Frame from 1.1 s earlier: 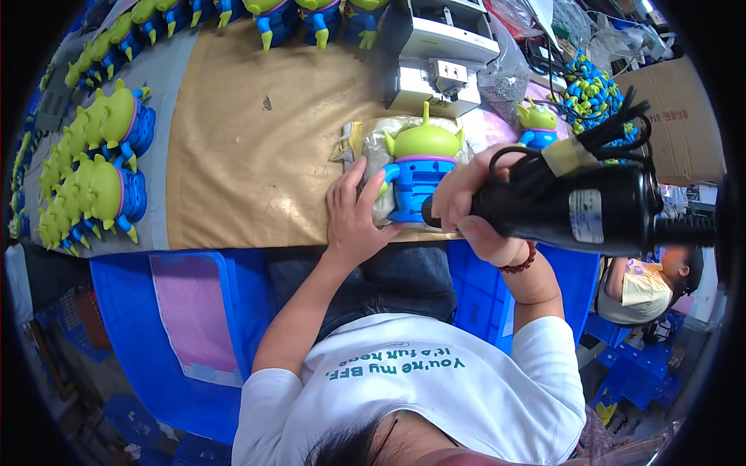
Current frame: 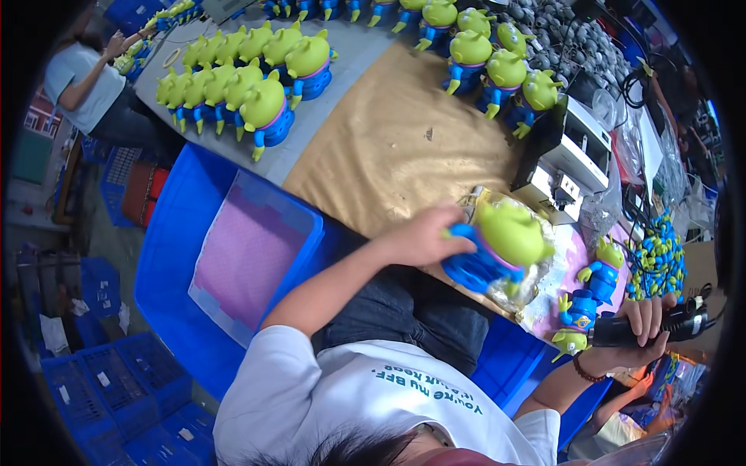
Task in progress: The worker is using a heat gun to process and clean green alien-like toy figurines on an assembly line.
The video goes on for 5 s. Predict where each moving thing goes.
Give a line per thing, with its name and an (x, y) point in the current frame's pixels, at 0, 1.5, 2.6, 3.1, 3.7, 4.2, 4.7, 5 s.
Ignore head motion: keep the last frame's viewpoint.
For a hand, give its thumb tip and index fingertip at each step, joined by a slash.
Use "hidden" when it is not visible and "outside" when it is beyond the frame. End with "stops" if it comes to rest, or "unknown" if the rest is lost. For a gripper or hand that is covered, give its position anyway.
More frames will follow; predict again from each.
black electric screwdriver: (647, 326) (596, 277) (622, 285) (630, 297) (626, 292) (622, 292) stops
green and blue alien figurine: (499, 245) (343, 80) stops
pink divider sheet with taped edges: (251, 256) (260, 251) outside outside outside outside outside outside
left hand: (469, 251)/(461, 229) (297, 296)/(282, 271) outside outside outside outside outside outside
right hand: (666, 338)/(675, 302) (617, 265)/(608, 242) (628, 288)/(625, 265) (630, 300)/(629, 288) (625, 295)/(624, 286) (621, 292)/(620, 283) (620, 287)/(619, 279) (617, 292)/(616, 284)

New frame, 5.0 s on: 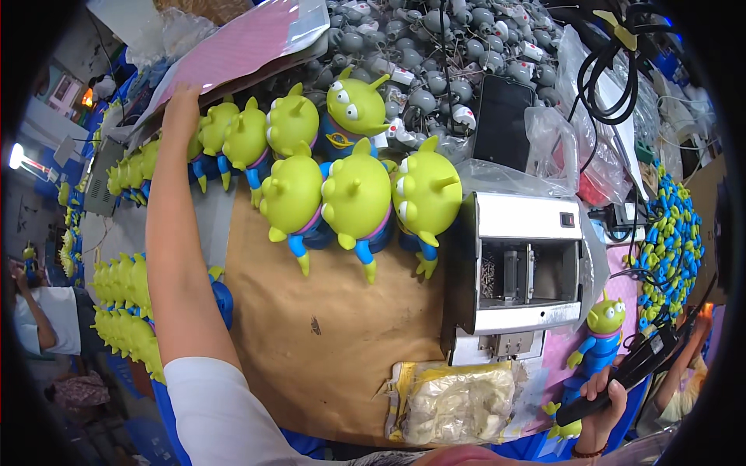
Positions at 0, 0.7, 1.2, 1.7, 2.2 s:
black electric screwdriver: (618, 376) (580, 428) (566, 449) outside (644, 444)
pink divider sheet with taped edges: (239, 50) hidden hidden hidden (118, 308)
left hand: (195, 100)/(204, 85) (120, 392)/(113, 385) (306, 395)/(309, 384) (301, 393)/(295, 379) (219, 454)/(189, 461)
right hand: (614, 387)/(618, 363) (589, 435)/(589, 399) (576, 451)/(576, 421) outside/(547, 442) (576, 445)/(619, 388)

